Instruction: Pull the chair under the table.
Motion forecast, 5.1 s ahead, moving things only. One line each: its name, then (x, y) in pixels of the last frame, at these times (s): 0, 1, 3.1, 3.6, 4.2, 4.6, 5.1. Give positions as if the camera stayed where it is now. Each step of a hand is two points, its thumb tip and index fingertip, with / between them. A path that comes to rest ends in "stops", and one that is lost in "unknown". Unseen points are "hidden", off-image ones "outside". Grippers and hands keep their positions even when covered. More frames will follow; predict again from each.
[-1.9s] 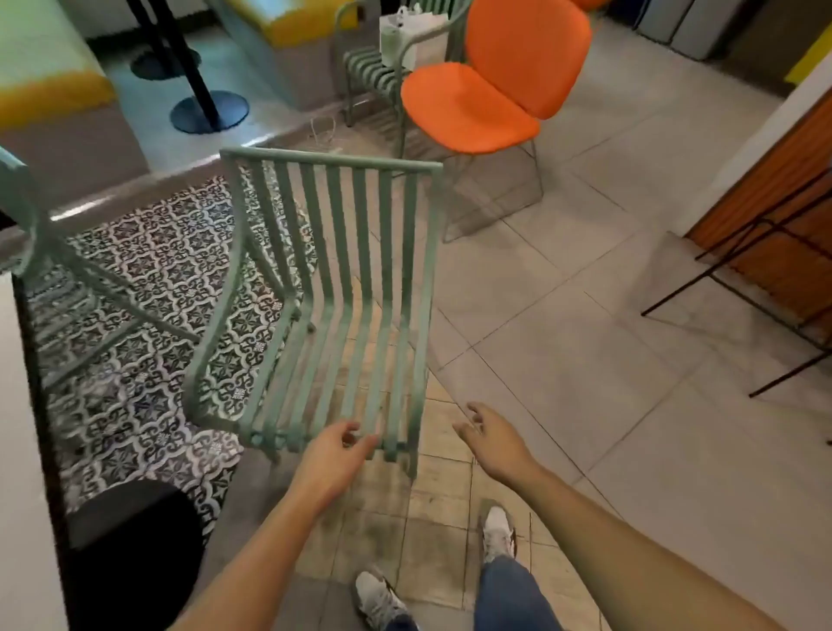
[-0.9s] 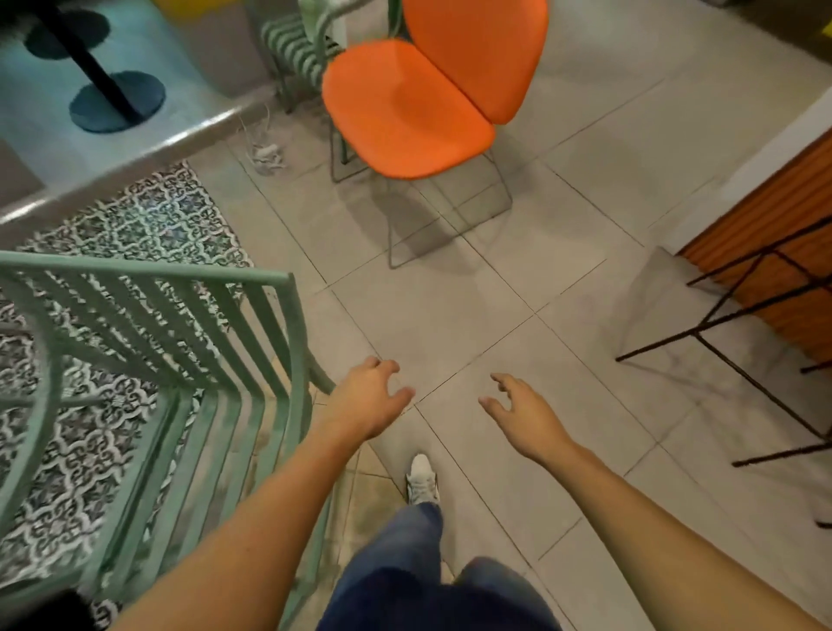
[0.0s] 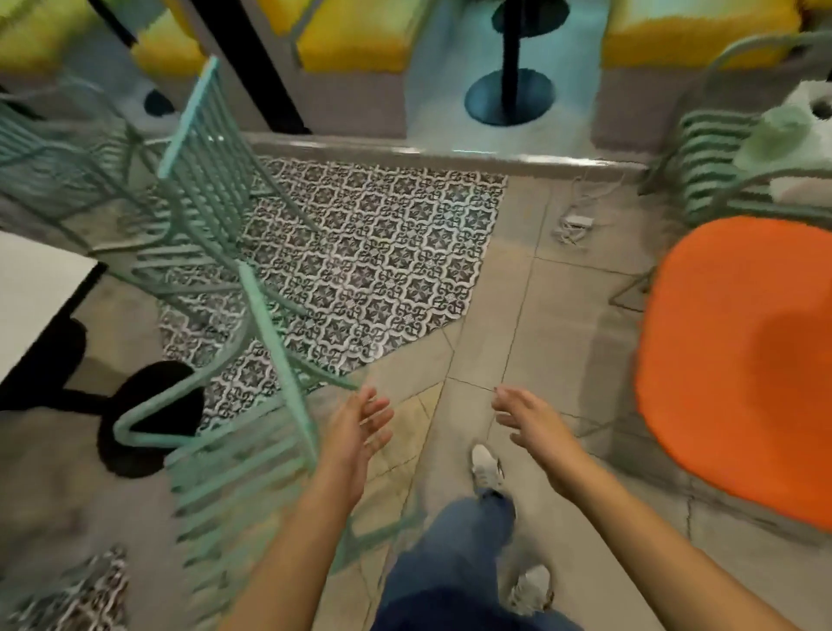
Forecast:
green slatted metal armchair: (254, 442) (254, 442) (260, 485) (190, 549) (166, 573) (149, 578) (107, 526)
left hand: (368, 391)/(381, 394) (301, 425)/(321, 403) unknown
right hand: (498, 390)/(489, 390) (271, 321)/(283, 333) (311, 413)/(308, 408) (256, 481)/(278, 465) (221, 557)/(239, 520) (214, 569)/(246, 525) (139, 521)/(183, 474)

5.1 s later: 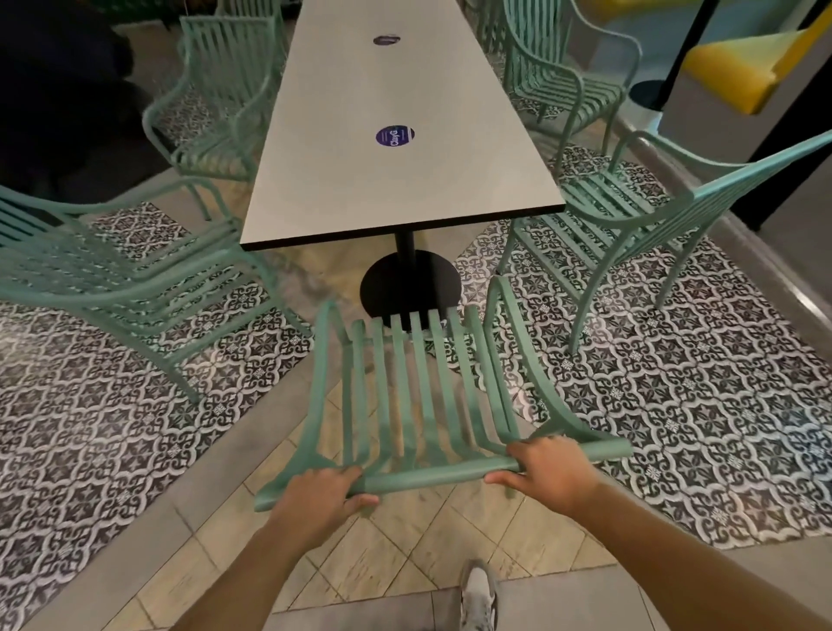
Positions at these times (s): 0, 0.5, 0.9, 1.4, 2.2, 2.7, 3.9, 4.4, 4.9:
green slatted metal armchair: (416, 399) (413, 346) (413, 321) (409, 303) (406, 297) (405, 296) (517, 260) stops
green slatted metal armchair: (630, 224) (630, 224) (630, 224) (630, 224) (630, 224) (630, 224) (630, 224) (636, 204) (616, 218)
left hand: (378, 494)/(365, 464) (383, 396)/(370, 385) (380, 352)/(368, 345) (373, 319)/(360, 319) (372, 305)/(356, 309) (372, 305)/(356, 309) (807, 172)/(786, 162) (790, 153)/(772, 150) (776, 159)/(749, 162)
right hand: (487, 476)/(508, 455) (476, 373)/(495, 364) (462, 334)/(478, 324) (450, 300)/(473, 305) (445, 285)/(462, 287) (447, 282)/(464, 289) outside outside (821, 145)/(793, 146)

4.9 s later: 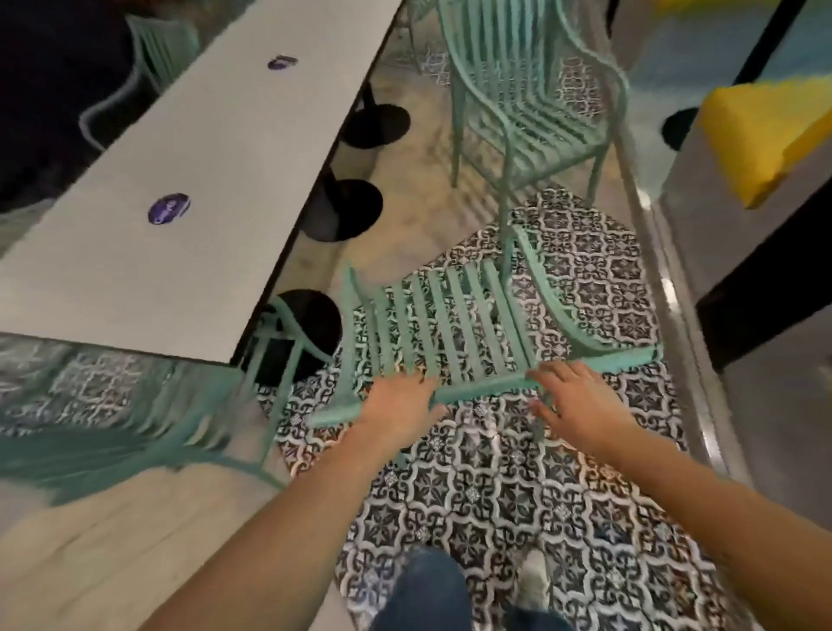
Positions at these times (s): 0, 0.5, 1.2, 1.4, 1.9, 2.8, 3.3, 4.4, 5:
green slatted metal armchair: (442, 341) (445, 342) (437, 308) (440, 299) (440, 297) (458, 285) (454, 266) (444, 252) (427, 246)
left hand: (446, 402)/(431, 386) (444, 398)/(426, 387) (439, 336)/(427, 333) (441, 322)/(427, 323) (371, 293)/(351, 298) (415, 315)/(409, 325) (456, 286)/(455, 291) (515, 236)/(516, 238) (497, 211)/(494, 222)
right hand: (525, 399)/(525, 371) (534, 374)/(539, 369) (519, 313)/(523, 310) (518, 298)/(522, 298) (566, 258)/(603, 239) (590, 214)/(592, 215) (578, 166)/(581, 162) (539, 119)/(538, 122) (510, 113)/(509, 115)

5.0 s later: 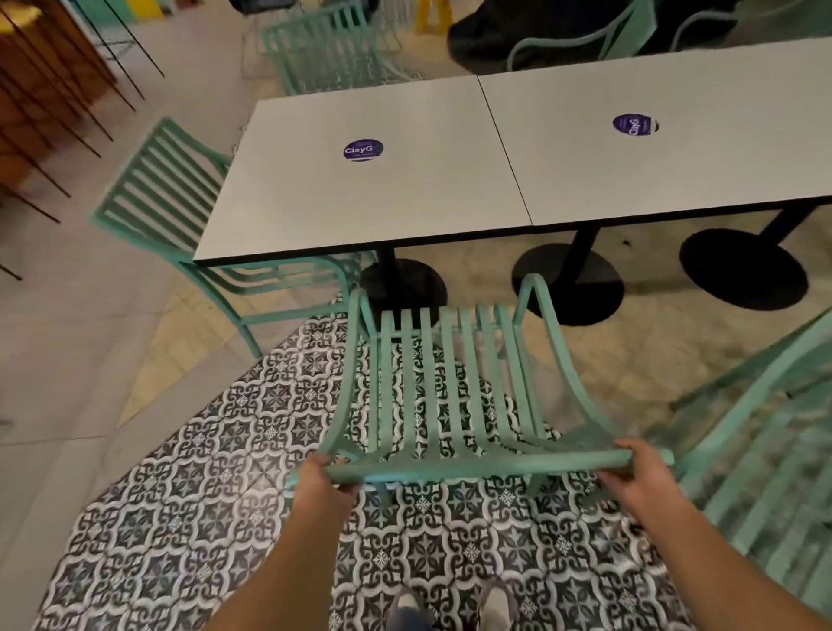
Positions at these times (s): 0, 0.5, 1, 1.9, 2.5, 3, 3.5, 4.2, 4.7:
green slatted metal armchair: (449, 390) (436, 358) (435, 358) (438, 361) (439, 343) stops
left hand: (334, 454)/(336, 455) (337, 395)/(339, 401) (337, 391)/(341, 393) (335, 393)/(339, 399) (512, 398)/(515, 417) outside/(813, 476) outside outside outside
right hand: (607, 445)/(605, 445) (581, 379)/(577, 378) (577, 374)/(577, 374) (577, 369)/(577, 371) (672, 419)/(678, 426) outside outside outside outside

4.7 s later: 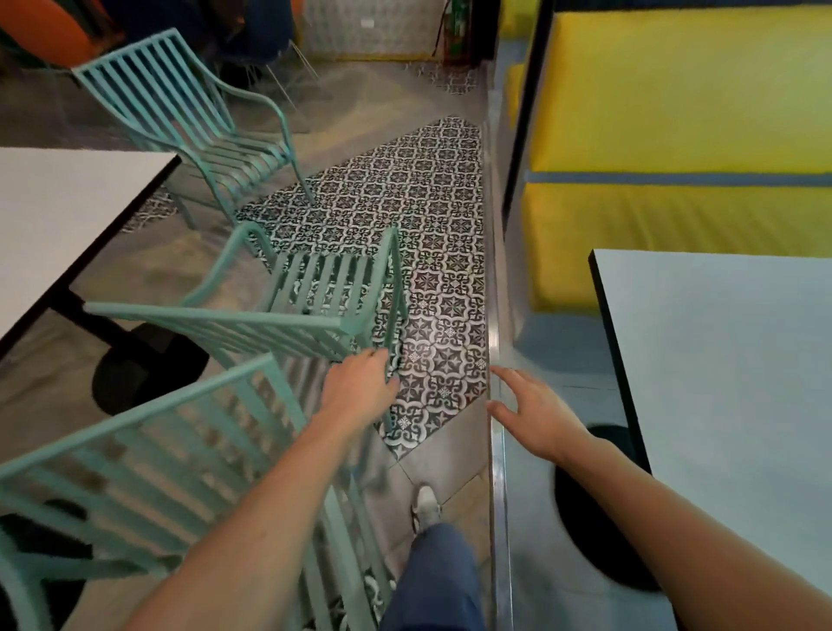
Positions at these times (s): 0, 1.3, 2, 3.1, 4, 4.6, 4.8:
green slatted metal armchair: (195, 520) (195, 520) (195, 520) (195, 520) (197, 525) (195, 532) (195, 538)
green slatted metal armchair: (306, 306) (318, 325) (327, 277) (271, 272) stops
left hand: (399, 374)/(392, 360) (191, 297)/(193, 303) (240, 219)/(239, 230) (129, 366)/(145, 360) (249, 392)/(232, 391) (251, 398)/(245, 395) (257, 411)/(252, 414)
right hand: (487, 398)/(491, 361) (335, 326)/(333, 330) (359, 228)/(357, 227) (151, 322)/(157, 327) outside/(21, 499) (39, 476)/(36, 483) (54, 456)/(55, 463)

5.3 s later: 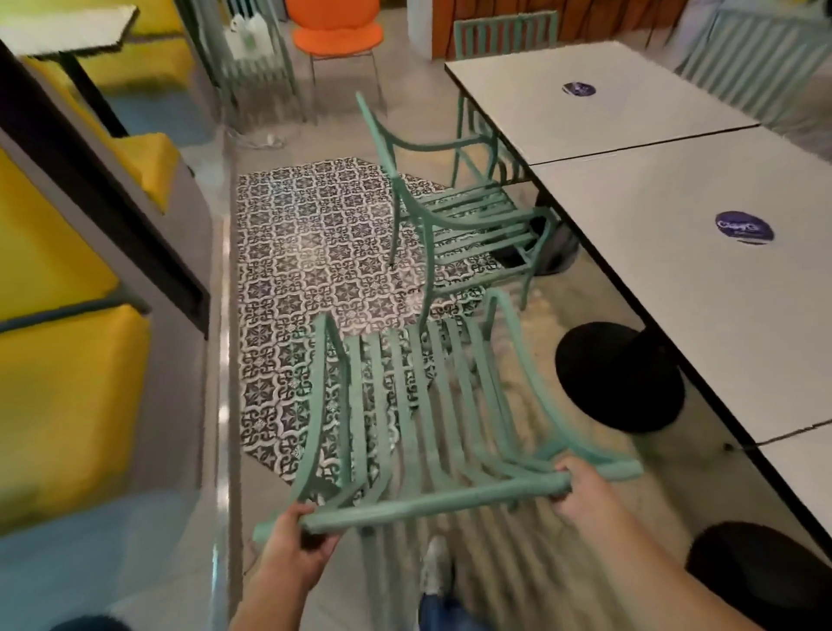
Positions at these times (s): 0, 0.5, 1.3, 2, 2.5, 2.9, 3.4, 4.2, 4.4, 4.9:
green slatted metal armchair: (416, 419) (420, 380) (445, 372) (429, 328) (432, 326) (462, 318) (497, 289) (541, 278) stops
left hand: (322, 506)/(322, 508) (304, 407)/(303, 408) (344, 314)/(341, 317) (356, 252)/(342, 249) (351, 314)/(367, 314) (386, 296)/(387, 293) (431, 263)/(431, 260) (485, 251)/(488, 252) stops
right hand: (555, 472)/(559, 465) (515, 455)/(522, 456) (450, 474)/(453, 477) (430, 438)/(455, 507) (387, 391)/(416, 423) (412, 360)/(447, 403) (459, 314)/(489, 357) (525, 311)/(542, 353) (533, 321)/(550, 357) (533, 314)/(547, 359)

